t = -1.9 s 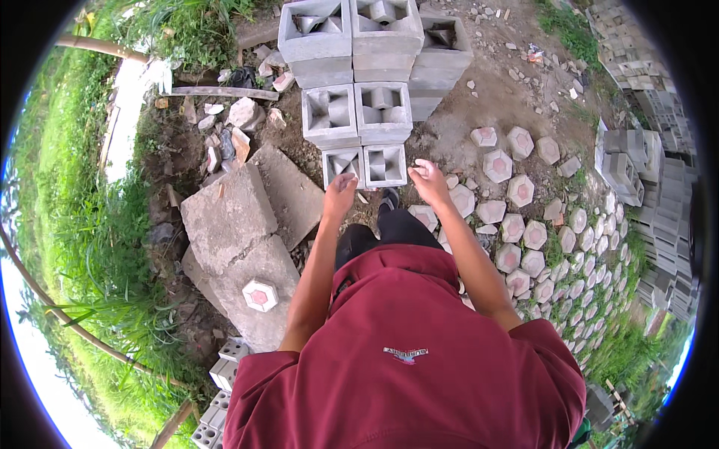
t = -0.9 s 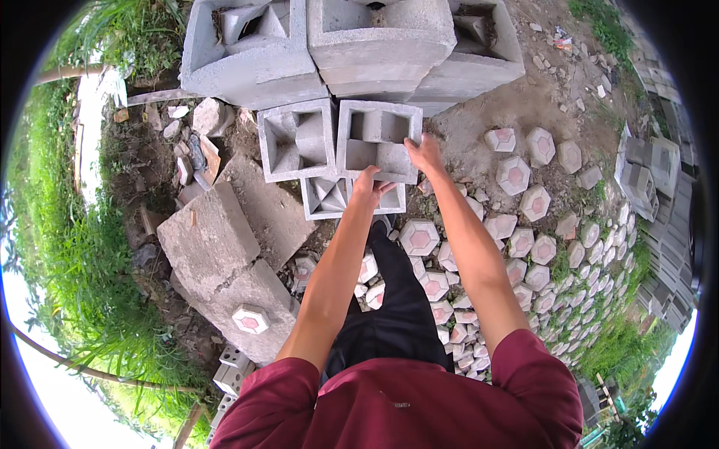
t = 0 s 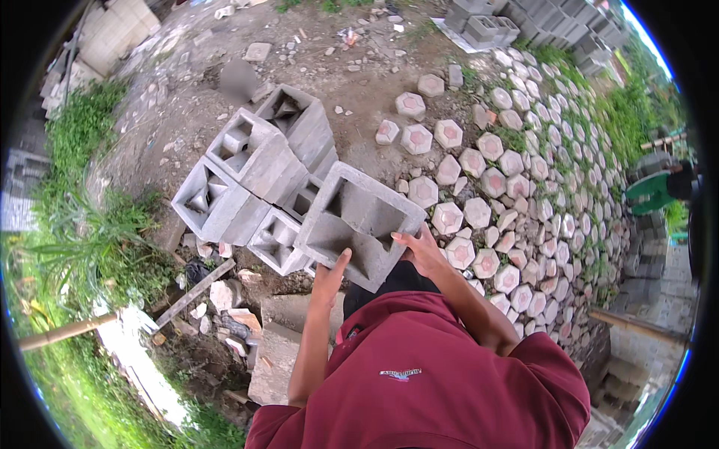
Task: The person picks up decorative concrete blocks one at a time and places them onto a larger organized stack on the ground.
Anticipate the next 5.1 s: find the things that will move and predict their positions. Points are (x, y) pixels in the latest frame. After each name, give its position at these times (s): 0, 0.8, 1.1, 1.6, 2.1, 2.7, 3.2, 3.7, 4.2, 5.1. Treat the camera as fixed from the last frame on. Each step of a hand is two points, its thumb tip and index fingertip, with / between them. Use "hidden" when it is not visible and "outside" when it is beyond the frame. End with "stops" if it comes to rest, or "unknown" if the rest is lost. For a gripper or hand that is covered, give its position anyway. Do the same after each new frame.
gray decorative concrete block: (359, 224) (496, 244) (563, 235) (608, 255) (629, 253) (649, 242) (657, 242) (663, 243) (665, 234) (661, 241)
left hand: (347, 258)/(343, 256) (459, 234)/(463, 216) (547, 201)/(535, 192) (609, 218)/(599, 216) (630, 224)/(621, 227) (650, 227)/(643, 220) (655, 229)/(653, 225) (661, 232)/(660, 230) (665, 223)/(664, 224) (662, 231)/(660, 233)
right hand: (396, 236)/(402, 219) (511, 285)/(509, 266) (568, 276)/(562, 262) (605, 290)/(592, 278) (629, 277)/(617, 276) (646, 260)/(640, 260) (652, 257)/(649, 257) (659, 256)/(657, 257) (662, 243)/(659, 245) (660, 246)/(655, 249)

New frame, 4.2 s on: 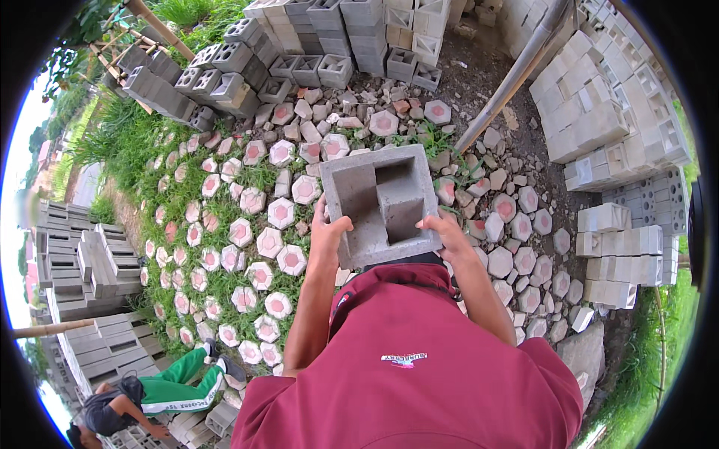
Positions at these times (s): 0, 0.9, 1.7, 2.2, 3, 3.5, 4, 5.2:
gray decorative concrete block: (381, 205) (337, 113) (361, 49) (390, 57) (402, 60) stops
left hand: (350, 224)/(332, 192) (311, 121)/(310, 114) (343, 48)/(343, 48) (375, 57)/(373, 59) (390, 60)/(387, 61) (394, 55)/(393, 56) (393, 56)/(394, 56) (385, 54)/(386, 54)
right hand: (422, 222)/(418, 211) (363, 125)/(368, 129) (376, 56)/(380, 69) (402, 62)/(403, 72) (411, 65)/(414, 68) stops

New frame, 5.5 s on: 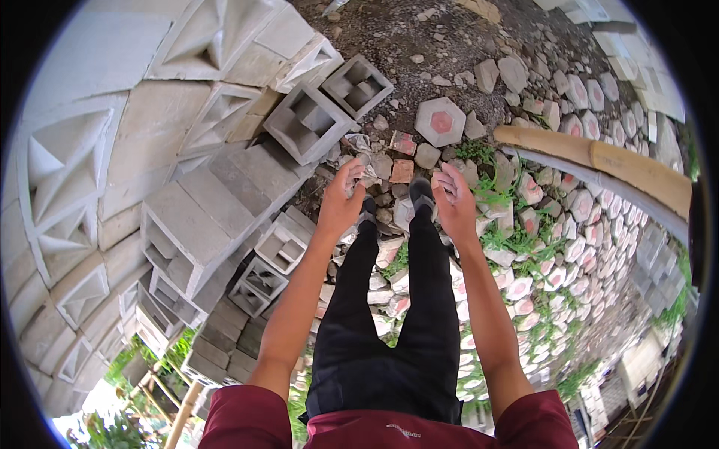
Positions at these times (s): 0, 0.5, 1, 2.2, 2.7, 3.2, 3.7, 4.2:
left hand: (362, 184)/(358, 162) (440, 215)/(455, 199) (538, 327)/(548, 318) (619, 368)/(621, 363) (642, 354)/(644, 350) (655, 341)/(657, 336) (669, 316)/(670, 312) (680, 305)/(680, 303)
right hand: (434, 184)/(443, 167) (494, 262)/(503, 251) (529, 360)/(537, 353) (604, 398)/(607, 399) (628, 377)/(630, 377) (645, 365)/(646, 363) (660, 340)/(661, 340) (674, 324)/(674, 323)

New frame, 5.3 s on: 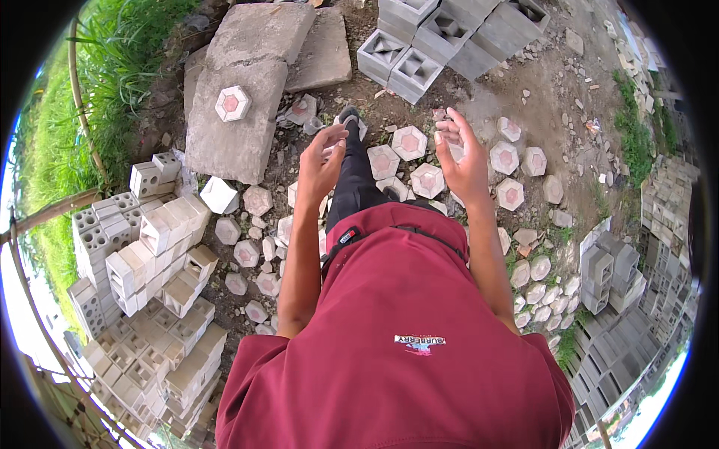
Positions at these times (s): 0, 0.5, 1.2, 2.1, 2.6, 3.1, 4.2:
gray decorative concrete block: (407, 7) (407, 7) (407, 7) (407, 7) (407, 7) (407, 11) (402, 23)
left hand: (342, 142)/(341, 127) (304, 27)/(308, 21) outside outside outside outside (380, 12)/(375, 9)
right hand: (440, 138)/(450, 110) (380, 22)/(392, 4) outside (429, 17)/(440, 15) (425, 3)/(445, 10) (425, 4)/(437, 10) (427, 24)/(441, 19)

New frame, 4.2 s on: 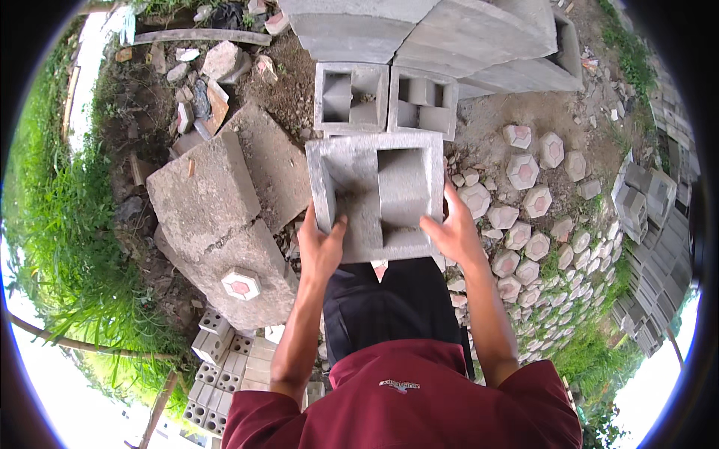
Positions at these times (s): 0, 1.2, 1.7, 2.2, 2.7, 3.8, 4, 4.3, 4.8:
gray decorative concrete block: (376, 196) (457, 362) (460, 412) (463, 427) (488, 422) (500, 430) (502, 428) (506, 428) (508, 429)
left hand: (340, 217)/(323, 195) (461, 376)/(467, 320) (469, 423)/(481, 398) (477, 442)/(487, 421) (506, 427)/(508, 415) (512, 434)/(512, 427) (514, 430)/(514, 424) stops
right hand: (425, 217)/(437, 170) (434, 413)/(476, 392) (427, 446)/(454, 433) outside/(448, 441) (469, 441)/(471, 436) (488, 443)/(487, 440) (491, 440)/(489, 438) (498, 438)/(495, 436) (502, 438)/(497, 437)

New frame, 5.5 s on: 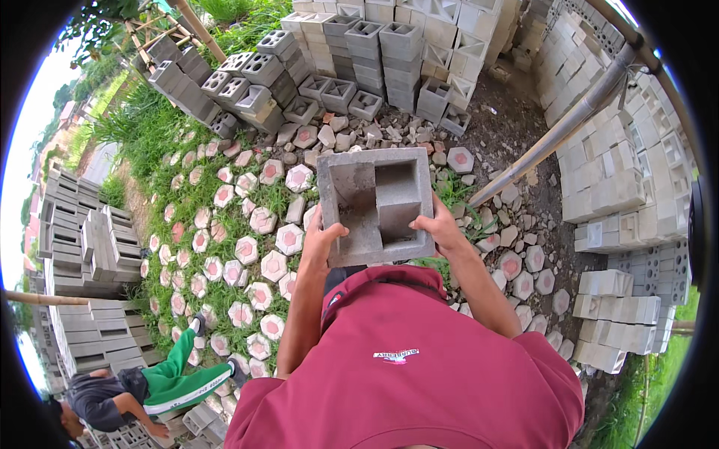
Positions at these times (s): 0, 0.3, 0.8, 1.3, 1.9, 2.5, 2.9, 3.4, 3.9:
gray decorative concrete block: (376, 207) (360, 148) (345, 98) (379, 75) (427, 68) (429, 84) (434, 86) stops
left hand: (343, 229)/(339, 206) (329, 163)/(331, 154) (317, 115)/(322, 108) (353, 110)/(350, 114) (404, 92)/(398, 96) (411, 94)/(411, 96) (422, 90)/(420, 92) (428, 88)/(426, 88) (427, 89)/(426, 89)
right hand: (414, 221)/(413, 187) (391, 162)/(396, 133) (370, 111)/(384, 97) (397, 104)/(405, 102) (443, 103)/(446, 110) (438, 107)/(442, 108) (445, 97)/(448, 94) stops

